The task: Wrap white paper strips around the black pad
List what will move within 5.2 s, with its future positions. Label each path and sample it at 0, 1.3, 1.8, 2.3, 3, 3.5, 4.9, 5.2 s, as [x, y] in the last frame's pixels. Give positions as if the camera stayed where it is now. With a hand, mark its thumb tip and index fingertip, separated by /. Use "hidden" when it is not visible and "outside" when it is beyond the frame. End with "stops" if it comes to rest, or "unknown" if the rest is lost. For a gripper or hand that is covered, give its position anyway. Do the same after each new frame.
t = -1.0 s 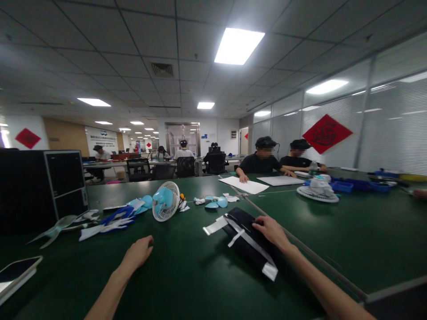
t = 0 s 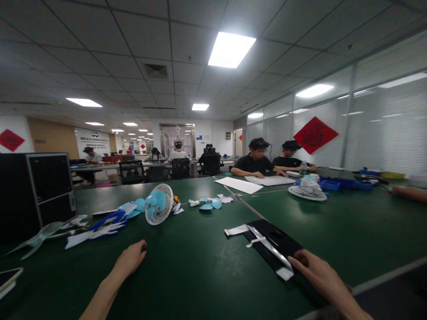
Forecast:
black pad: [274, 244] [274, 244] [274, 244] [274, 244] [277, 236] [218, 257] [187, 266] [187, 263]
E-shaped white paper strip: [261, 238] [260, 232] [234, 211] [228, 219] [228, 219] [228, 219] [233, 214] [236, 201]
left hand: [143, 253]/[146, 248] [143, 253]/[146, 248] [144, 253]/[146, 249] [143, 253]/[146, 249] [145, 253]/[147, 248] [148, 248]/[150, 245] [178, 261]/[175, 241] [177, 258]/[174, 240]
right hand: [290, 255]/[293, 259] [272, 239]/[268, 241] [240, 208]/[241, 203] [254, 221]/[257, 217] [286, 222]/[286, 222] [218, 239]/[215, 235] [240, 220]/[237, 219] [242, 207]/[238, 204]

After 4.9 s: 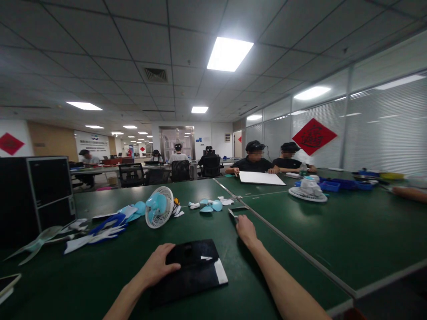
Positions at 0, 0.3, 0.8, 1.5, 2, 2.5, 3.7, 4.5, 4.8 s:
E-shaped white paper strip: [234, 216] [236, 203] [190, 226] [185, 251] [185, 268] [184, 264] stops
left hand: [179, 265]/[176, 244] [178, 262]/[175, 243] [154, 226]/[163, 228] [169, 256]/[169, 257] [169, 270]/[166, 272] [167, 267]/[166, 269] [176, 266]/[187, 267] [171, 266]/[180, 267] [167, 270]/[173, 269]
right hand: [241, 222]/[238, 222] [243, 209]/[239, 206] [217, 227]/[214, 225] [214, 246]/[213, 245] [214, 260]/[213, 260] [212, 257]/[210, 256] [196, 273]/[182, 274] [200, 277]/[187, 275] [213, 258]/[212, 267]

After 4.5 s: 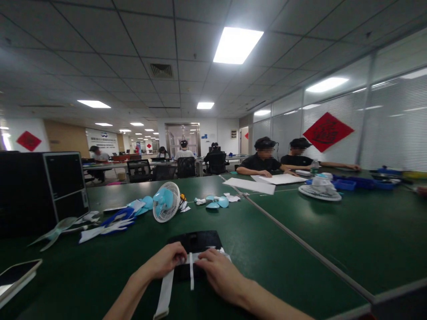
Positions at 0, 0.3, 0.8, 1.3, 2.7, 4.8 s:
black pad: [194, 254] [194, 254] [194, 254] [194, 254] [283, 254] [283, 254]
E-shaped white paper strip: [191, 258] [191, 258] [191, 258] [191, 258] [239, 220] [239, 220]
left hand: [179, 260]/[187, 261] [174, 264]/[180, 263] [164, 247]/[163, 250] [152, 248]/[151, 250] [153, 251]/[153, 250] [154, 251]/[154, 250]
right hand: [207, 272]/[195, 269] [220, 254]/[219, 263] [217, 246]/[213, 242] [195, 241]/[194, 236] [302, 255]/[308, 264] [270, 223]/[273, 221]

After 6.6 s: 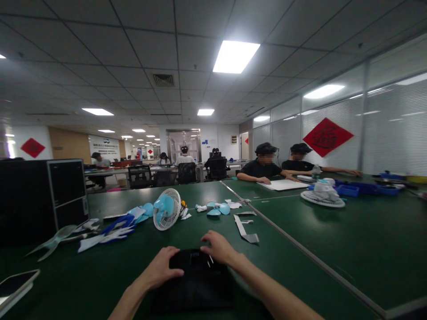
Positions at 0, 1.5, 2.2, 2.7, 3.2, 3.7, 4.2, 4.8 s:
black pad: [193, 277] [188, 269] [190, 266] stops
E-shaped white paper strip: [241, 228] [251, 213] [194, 230] [189, 245] [189, 269] stops
left hand: [182, 273]/[180, 251] [179, 262]/[175, 246] [156, 226]/[165, 231] [172, 245]/[172, 251] [172, 275]/[167, 278] [168, 277]/[164, 279] [179, 274]/[190, 273] [182, 274]/[191, 274]
right hand: [204, 240]/[203, 237] [260, 225]/[257, 227] [224, 240]/[220, 240] [219, 248]/[216, 246] [218, 262]/[216, 262] [219, 264]/[216, 262] [218, 265]/[216, 261] [195, 286]/[185, 282]

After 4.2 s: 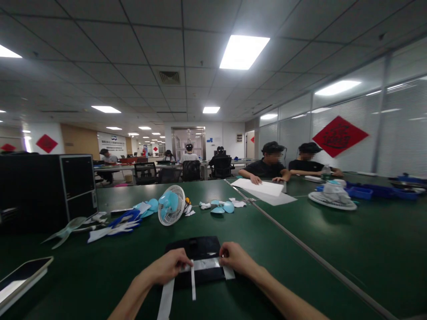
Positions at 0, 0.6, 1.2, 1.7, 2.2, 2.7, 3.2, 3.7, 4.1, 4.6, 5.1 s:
black pad: [194, 260] [194, 260] [194, 260] [194, 260] [194, 260] [194, 260] [194, 260] [193, 261] [198, 259] [282, 239] [290, 243]
E-shaped white paper strip: [193, 265] [192, 266] [192, 266] [193, 265] [193, 265] [193, 265] [193, 265] [192, 265] [197, 261] [271, 235] [279, 236]
left hand: [183, 268]/[194, 268] [186, 269]/[195, 269] [184, 269]/[194, 268] [181, 270]/[192, 268] [171, 273]/[175, 272] [170, 274]/[177, 269] [165, 250]/[164, 253] [152, 250]/[152, 246] stops
right hand: [222, 262]/[220, 258] [199, 281]/[189, 276] [203, 306]/[190, 292] [211, 272]/[208, 273] [224, 263]/[224, 270] [224, 264]/[219, 269] [224, 257]/[218, 250] [197, 247]/[194, 239] [202, 240]/[202, 236] [286, 225]/[287, 228] [296, 228]/[302, 233]

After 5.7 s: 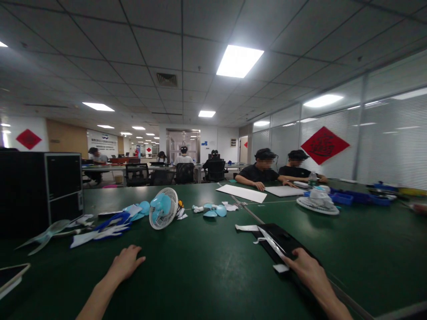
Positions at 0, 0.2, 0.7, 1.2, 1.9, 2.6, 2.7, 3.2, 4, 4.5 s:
black pad: [287, 252] [287, 252] [287, 252] [287, 252] [280, 245] [256, 234] [242, 239] [182, 269] [191, 273] [192, 272]
E-shaped white paper strip: [267, 238] [268, 239] [262, 226] [239, 221] [239, 229] [239, 229] [239, 229] [239, 229] [238, 224] [239, 225]
left hand: [142, 258]/[141, 249] [142, 258]/[141, 249] [142, 258]/[141, 249] [142, 258]/[141, 249] [143, 258]/[142, 248] [149, 247]/[150, 245] [149, 247]/[150, 246] [177, 268]/[175, 245] [177, 271]/[174, 247] [178, 271]/[175, 248]
right hand: [285, 254]/[290, 254] [284, 257]/[289, 257] [279, 237]/[275, 239] [245, 228]/[244, 231] [284, 235]/[287, 239] [265, 222]/[263, 222] [249, 224]/[246, 224] [193, 254]/[189, 255] [239, 232]/[236, 227] [241, 233]/[238, 227]

